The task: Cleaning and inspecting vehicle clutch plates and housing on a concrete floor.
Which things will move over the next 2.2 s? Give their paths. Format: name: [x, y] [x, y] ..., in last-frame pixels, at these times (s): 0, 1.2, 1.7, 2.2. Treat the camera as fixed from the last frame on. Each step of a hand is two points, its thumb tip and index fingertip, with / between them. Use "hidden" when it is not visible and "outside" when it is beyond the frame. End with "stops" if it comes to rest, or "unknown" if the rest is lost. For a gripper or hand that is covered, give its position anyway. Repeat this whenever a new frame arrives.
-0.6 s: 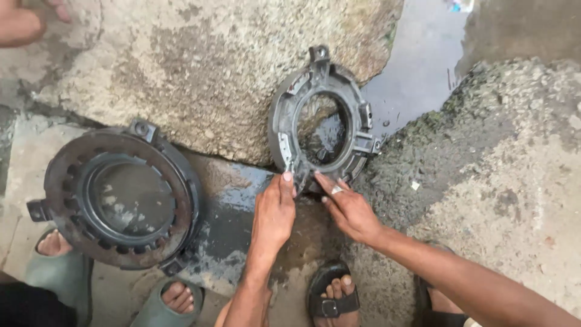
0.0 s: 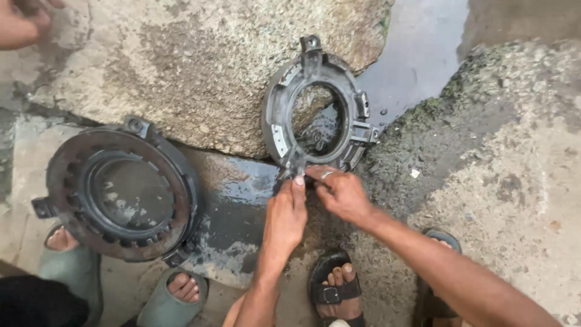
left hand: [296, 178]/[299, 192] [303, 188]/[303, 202] stops
right hand: [321, 185]/[310, 170] [337, 179]/[310, 163] [314, 182]/[314, 164] [308, 181]/[312, 164]

